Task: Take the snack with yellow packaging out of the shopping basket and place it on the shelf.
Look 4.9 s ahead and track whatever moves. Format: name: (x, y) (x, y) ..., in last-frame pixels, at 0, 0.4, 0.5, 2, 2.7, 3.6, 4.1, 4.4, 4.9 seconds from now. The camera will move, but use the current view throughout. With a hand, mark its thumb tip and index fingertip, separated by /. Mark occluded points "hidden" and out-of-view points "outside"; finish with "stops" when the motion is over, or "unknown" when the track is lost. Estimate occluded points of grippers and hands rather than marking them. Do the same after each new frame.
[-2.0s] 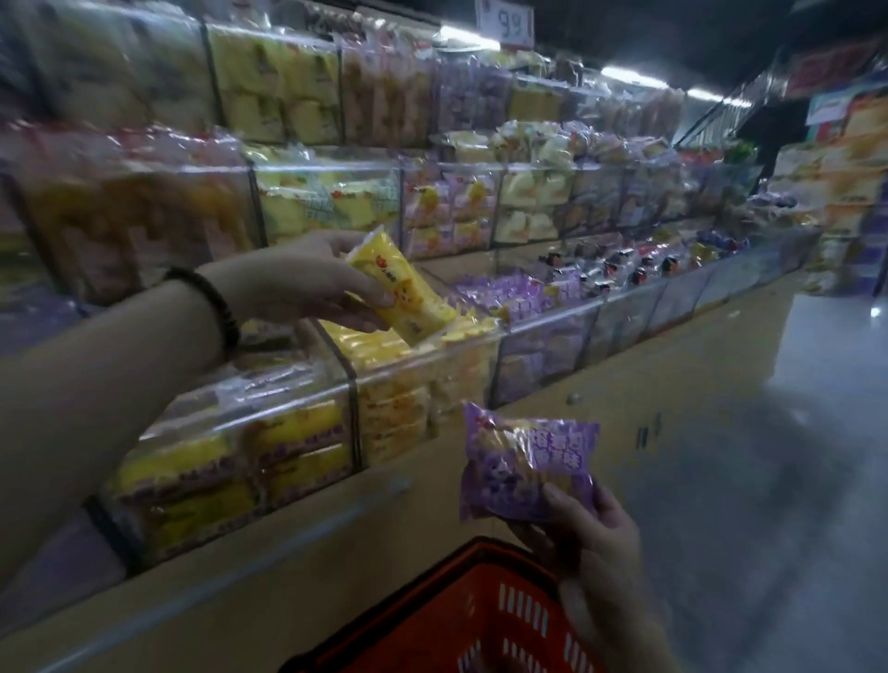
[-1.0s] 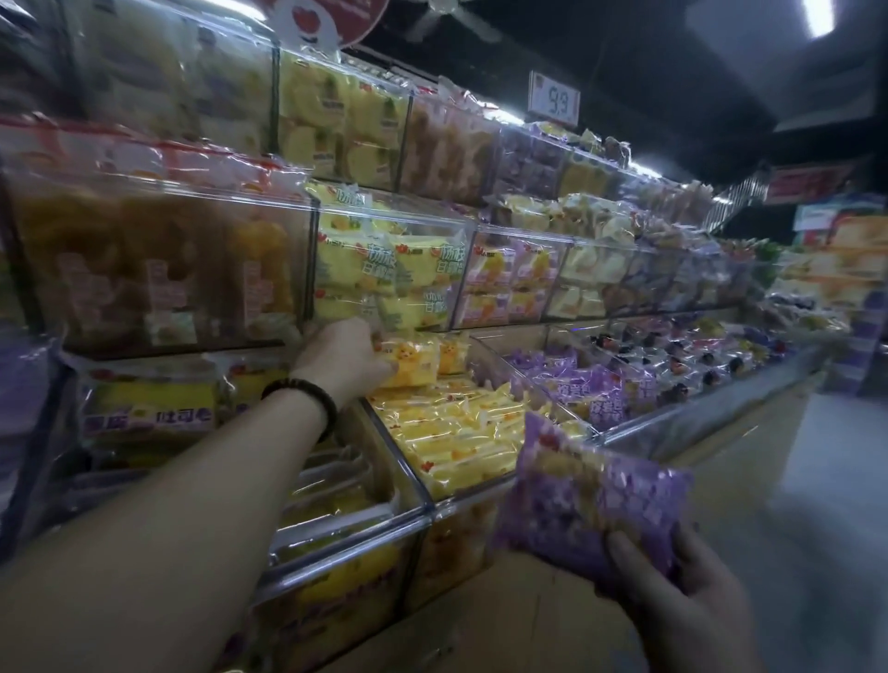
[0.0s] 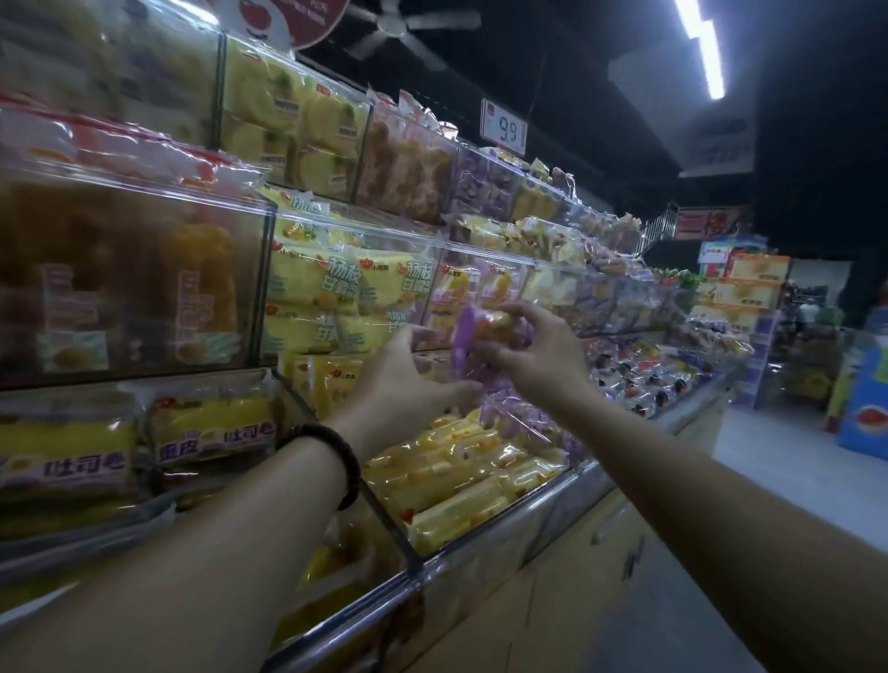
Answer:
purple snack packet: (488, 344) (465, 349) (458, 354) hidden hidden hidden hidden hidden hidden
left hand: (485, 385)/(450, 342) (440, 406)/(439, 400) (437, 406)/(435, 401) outside outside outside outside outside outside
right hand: (476, 352)/(491, 313) (459, 363)/(485, 328) (443, 361)/(482, 336) outside outside outside outside outside outside

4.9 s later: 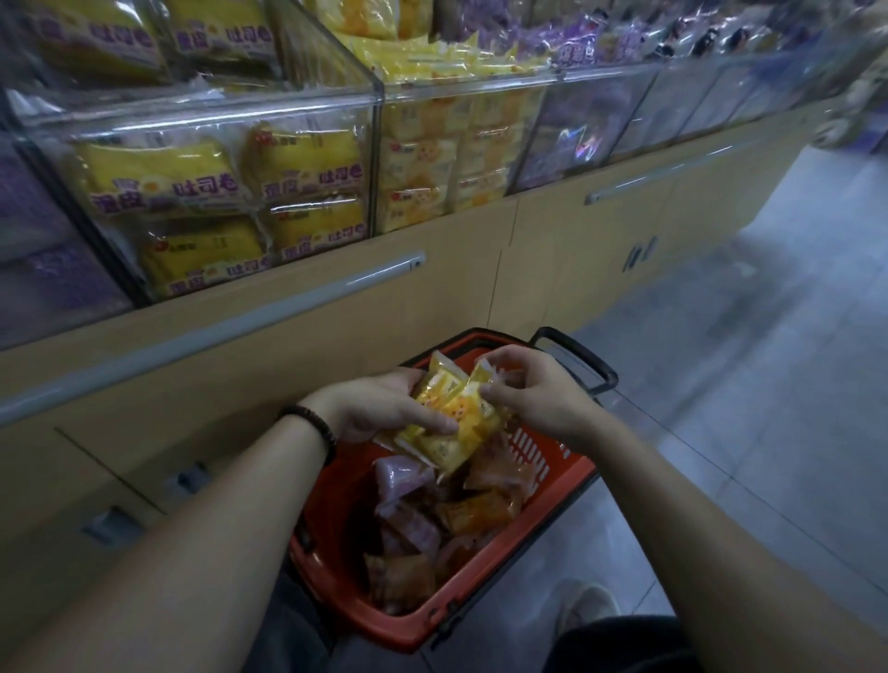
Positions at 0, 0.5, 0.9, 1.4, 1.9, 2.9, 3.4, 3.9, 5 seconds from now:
yellow snack packet: (430, 407) (421, 325) (345, 23) outside outside outside outside (360, 6) (360, 6)
yellow snack packet: (466, 422) (462, 344) (454, 106) outside (424, 29) (403, 18) (423, 15) stops
left hand: (451, 434)/(447, 405) (454, 362)/(447, 302) outside outside outside outside outside (452, 180)/(460, 178) (434, 446)/(417, 440)
right hand: (481, 382)/(478, 364) (460, 362)/(454, 278) (475, 74)/(481, 10) outside (412, 6)/outside outside outside (465, 177)/(464, 181) (466, 499)/(481, 475)

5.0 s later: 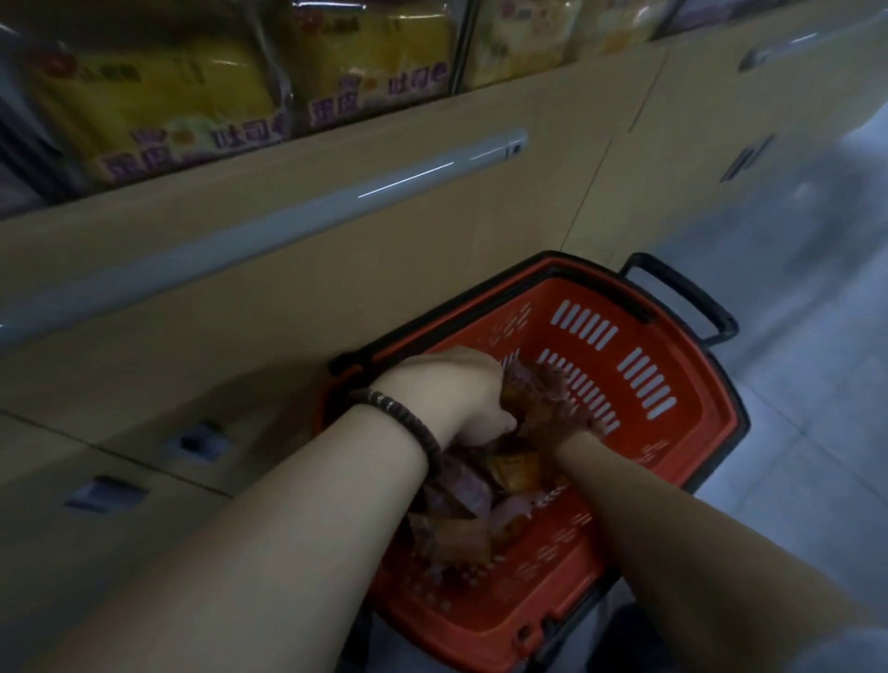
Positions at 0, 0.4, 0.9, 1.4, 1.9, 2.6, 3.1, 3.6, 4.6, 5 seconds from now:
yellow snack packet: hidden (516, 389) (525, 318) (530, 271) (535, 258) hidden outside outside outside outside
yellow snack packet: hidden (551, 392) (679, 273) (649, 292) (692, 280) outside outside outside outside outside
left hand: (516, 415)/(487, 402) (530, 391)/(483, 357) (535, 324)/(512, 304) (562, 265)/(542, 252) (539, 265)/(540, 246) unknown
right hand: (517, 450)/(530, 421) (527, 417)/(526, 368) (640, 308)/(658, 274) (678, 304)/(639, 270) (721, 295)/(712, 256) unknown

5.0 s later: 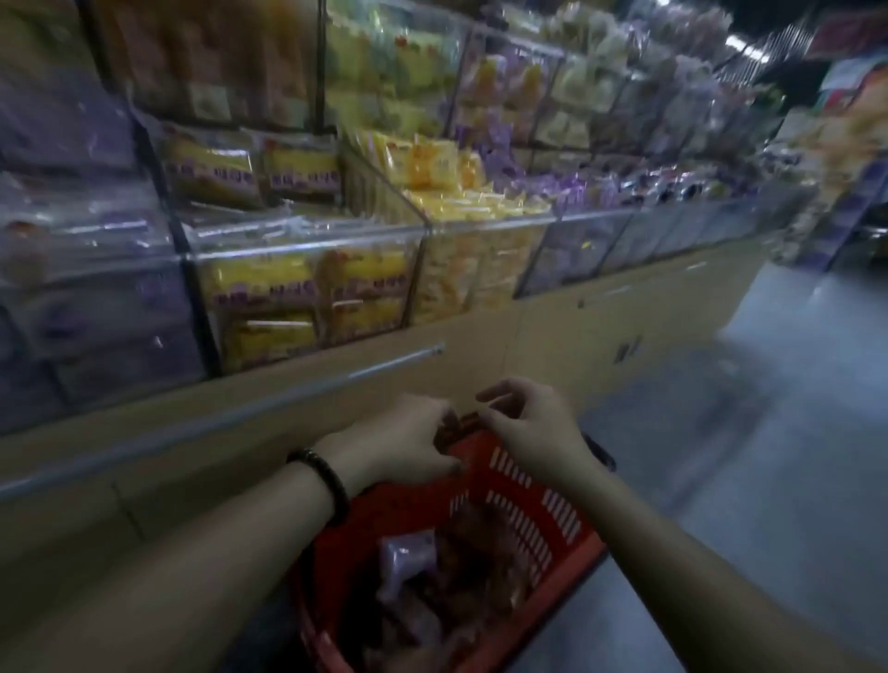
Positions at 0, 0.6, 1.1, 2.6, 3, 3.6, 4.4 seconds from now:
white-edged toast roll packet: (408, 558) (408, 558) (405, 545) (359, 522) (356, 512) (411, 487) (437, 444)
yellow snack packet: hidden hidden hidden hidden (421, 564) (449, 459) (519, 395)
left hand: (469, 464)/(461, 431) (406, 522)/(398, 522) (388, 505)/(378, 513) (369, 515)/(346, 507) (373, 498)/(361, 485) (438, 472)/(430, 451) (435, 473)/(424, 404)
right hand: (480, 406)/(479, 403) (440, 584)/(449, 571) (380, 562)/(386, 553) outside/(386, 593) (442, 570)/(436, 553) (469, 475)/(470, 415) (540, 387)/(533, 374)

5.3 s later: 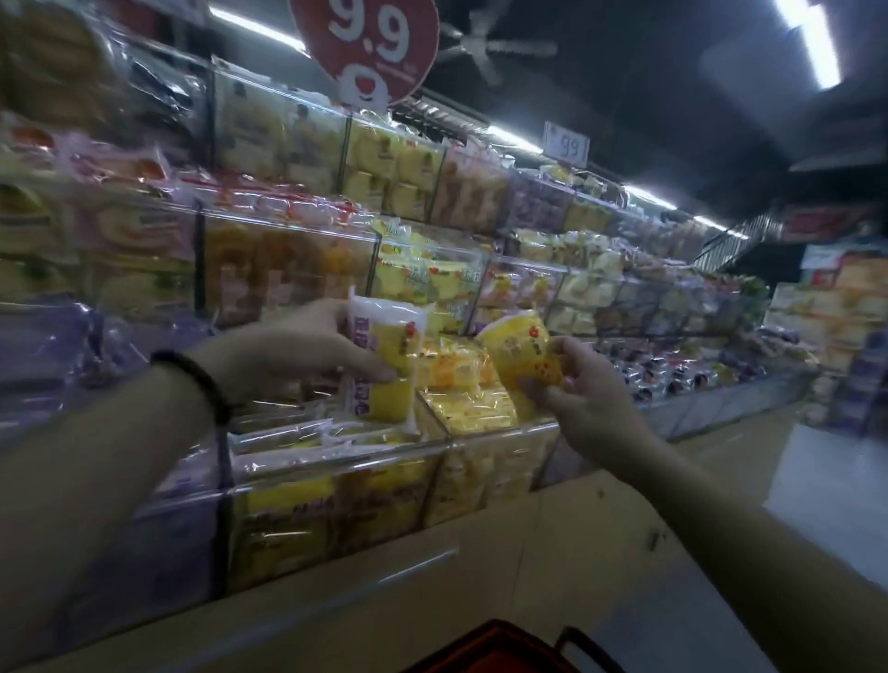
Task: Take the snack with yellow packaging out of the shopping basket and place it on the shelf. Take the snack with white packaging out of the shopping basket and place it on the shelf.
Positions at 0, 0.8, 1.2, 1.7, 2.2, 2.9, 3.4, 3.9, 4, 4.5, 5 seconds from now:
white-edged toast roll packet: (384, 359) (287, 346) (296, 330) (275, 369) (276, 387) stops
yellow snack packet: (522, 359) (490, 366) stops
left hand: (389, 381)/(394, 354) (284, 343)/(274, 329) (281, 329)/(274, 322) (247, 375)/(255, 354) (258, 374)/(269, 359) outside outside outside outside outside outside
right hand: (519, 380)/(525, 358) (512, 372)/(486, 328) (305, 347)/(312, 301) (280, 387)/(269, 344) (342, 388)/(339, 373) outside outside outside outside outside outside/(486, 672)

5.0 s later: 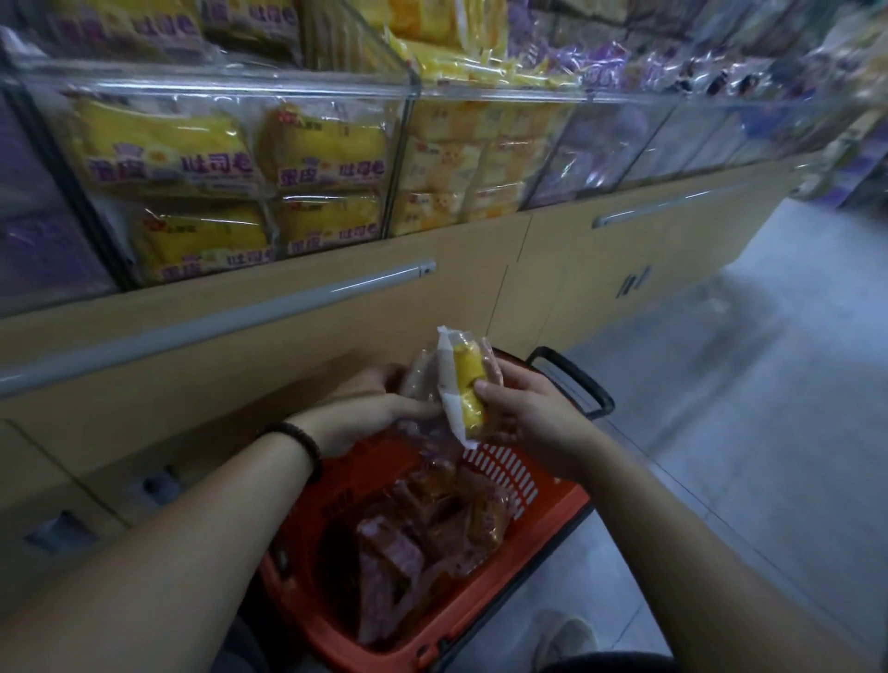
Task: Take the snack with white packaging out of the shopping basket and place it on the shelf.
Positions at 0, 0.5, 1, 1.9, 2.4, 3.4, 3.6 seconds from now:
white-edged toast roll packet: (466, 384) (505, 366) (463, 333) outside outside outside outside
white and lilac snack packet: (430, 402) (419, 376) (438, 401) outside outside outside outside
left hand: (444, 414)/(433, 390) (423, 387)/(382, 319) (463, 374)/(444, 357) outside outside outside outside
right hand: (476, 387)/(463, 365) (494, 363)/(499, 363) (472, 334)/(468, 328) outside (242, 9)/outside outside outside

